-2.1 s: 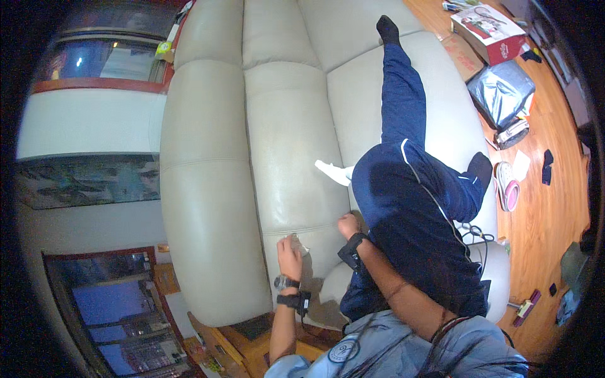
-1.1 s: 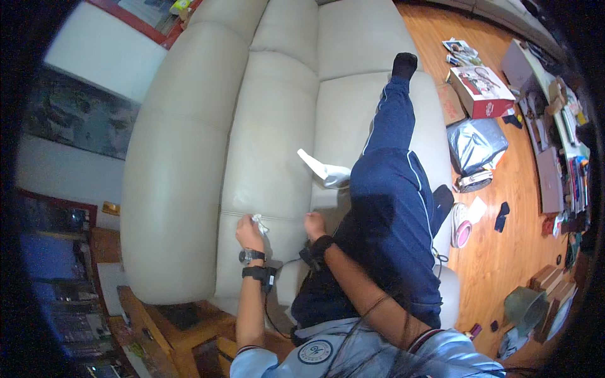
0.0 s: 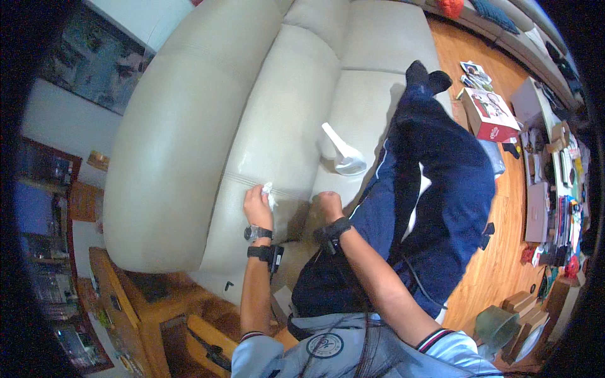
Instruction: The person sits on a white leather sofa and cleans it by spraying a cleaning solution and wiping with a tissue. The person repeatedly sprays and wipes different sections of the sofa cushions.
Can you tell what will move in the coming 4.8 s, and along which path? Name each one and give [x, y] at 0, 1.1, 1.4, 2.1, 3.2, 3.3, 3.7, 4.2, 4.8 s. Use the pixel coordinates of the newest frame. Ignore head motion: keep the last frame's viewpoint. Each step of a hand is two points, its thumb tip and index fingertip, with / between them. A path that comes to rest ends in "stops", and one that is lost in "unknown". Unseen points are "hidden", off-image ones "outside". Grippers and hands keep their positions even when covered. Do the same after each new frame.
crumpled white tissue: [269, 194] [250, 208] [245, 212] [244, 203] [247, 200] [241, 197] [248, 199] [263, 196] [273, 201]
left hand: [264, 197]/[261, 187] [298, 215]/[297, 214] [241, 207]/[244, 199] [238, 207]/[242, 201] [238, 207]/[241, 196] [232, 203]/[235, 196] [242, 211]/[247, 196] [258, 211]/[264, 202] [270, 220]/[276, 207]
right hand: [318, 198]/[319, 203] [320, 193]/[318, 195] [319, 192]/[313, 192] [317, 194]/[310, 193] [315, 189]/[314, 191] [315, 189]/[314, 192] [317, 192]/[314, 196] [306, 206]/[306, 210] [303, 204]/[301, 210]

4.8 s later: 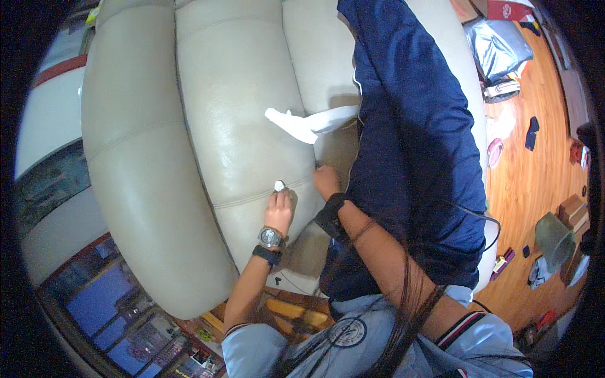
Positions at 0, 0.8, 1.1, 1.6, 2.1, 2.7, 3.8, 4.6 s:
crumpled white tissue: [280, 186] [281, 196] [281, 200] hidden hidden hidden [286, 232] [251, 240]
left hand: [285, 206]/[285, 190] [325, 218]/[324, 208] [280, 222]/[282, 210] [306, 206]/[306, 197] [305, 216]/[304, 208] [335, 187]/[334, 185] [289, 242]/[285, 235] [258, 248]/[252, 244]
right hand: [313, 172]/[315, 176] [309, 174]/[307, 176] [309, 169]/[309, 172] [312, 161]/[311, 165] [316, 158]/[313, 162] [336, 148]/[335, 153] [328, 153]/[326, 158] [330, 153]/[329, 156]

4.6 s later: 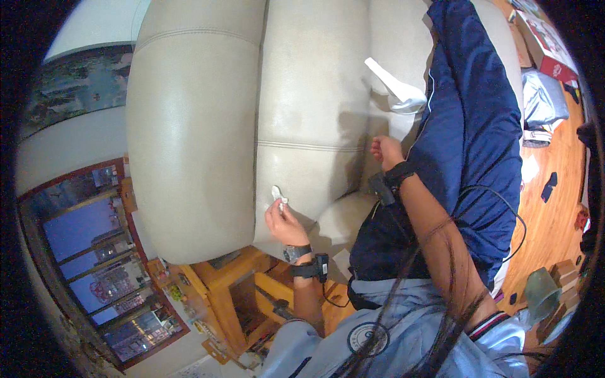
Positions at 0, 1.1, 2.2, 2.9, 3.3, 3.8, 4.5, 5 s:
crumpled white tissue: [278, 196] [270, 169] [293, 157] [294, 152] [321, 196] [300, 200] [312, 204] [307, 210]
left hand: [282, 206]/[278, 201] [272, 184]/[271, 173] [285, 172]/[289, 164] [286, 171]/[288, 162] [311, 209]/[315, 200] [295, 208]/[293, 194] [305, 222]/[304, 210] [296, 229]/[296, 227]
right hand: [377, 137]/[375, 140] [370, 138]/[367, 142] [372, 133]/[368, 136] [371, 137]/[369, 141] [358, 154]/[356, 159] [322, 195]/[323, 203] [315, 195]/[314, 199] [314, 200]/[313, 204]

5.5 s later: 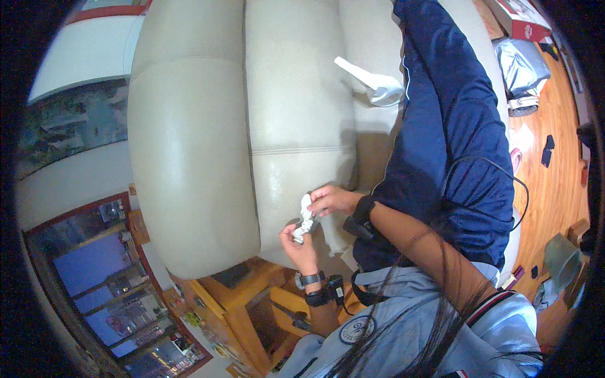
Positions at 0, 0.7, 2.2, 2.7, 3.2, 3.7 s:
crumpled white tissue: [304, 219] [305, 218] [280, 194] [301, 208] [322, 221] [272, 165]
left hand: [305, 231]/[293, 225] [310, 222]/[294, 216] [279, 204]/[275, 195] [299, 221]/[299, 210] [321, 235]/[322, 225] [269, 180]/[268, 170]
right hand: [308, 208]/[306, 210] [305, 213]/[303, 218] [326, 155]/[325, 169] stops

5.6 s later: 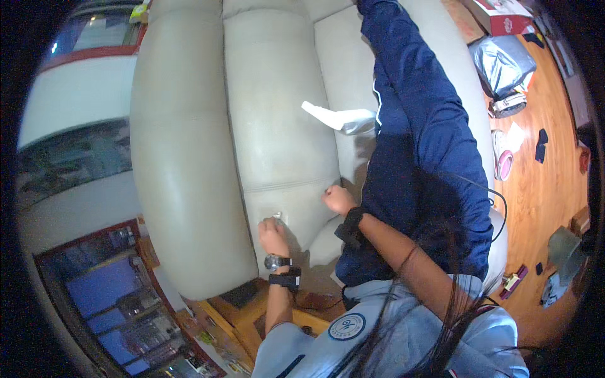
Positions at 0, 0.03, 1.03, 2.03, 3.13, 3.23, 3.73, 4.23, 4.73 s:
crumpled white tissue: [277, 216] [282, 218] [327, 238] [331, 228] stops
white spray bottle: [344, 119] [344, 119] [348, 117] [315, 172] [323, 182] [322, 178] [344, 188] [349, 182] [351, 166]
left hand: [276, 225]/[274, 218] [282, 229]/[279, 222] [327, 250]/[325, 244] [336, 238]/[332, 233] stops
right hand: [324, 196]/[328, 199] [324, 196]/[328, 199] [351, 125]/[365, 92] [314, 182]/[295, 182] [316, 204]/[301, 198] [313, 201]/[298, 195] [333, 207]/[316, 206] [332, 210]/[316, 208] [339, 201]/[323, 200]

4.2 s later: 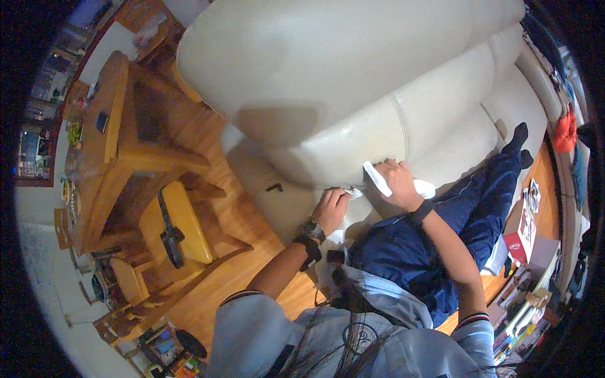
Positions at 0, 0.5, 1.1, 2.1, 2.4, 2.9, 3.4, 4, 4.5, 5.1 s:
crumpled white tissue: [353, 192] [352, 192] [351, 193] [334, 191] [329, 188] [357, 111] [347, 174] [363, 129] [357, 162] [360, 149]
white spray bottle: [395, 184] [402, 177] [391, 189] [437, 177] [438, 174] [458, 180] stops
left hand: [345, 202]/[350, 196] [344, 202]/[348, 196] [341, 202]/[345, 196] [324, 198]/[329, 191] [320, 196]/[324, 189] [343, 122]/[357, 114] [338, 178]/[343, 168] [352, 137]/[361, 129] [347, 158]/[351, 155] [346, 157]/[356, 149]
right hand: [381, 187]/[376, 171] [389, 188]/[380, 172] [379, 195]/[374, 176] [471, 176]/[477, 180] [467, 179]/[480, 189] [490, 191]/[505, 193] [378, 149]/[381, 149] [381, 158]/[378, 162] [386, 160]/[383, 165] [387, 158]/[383, 163]

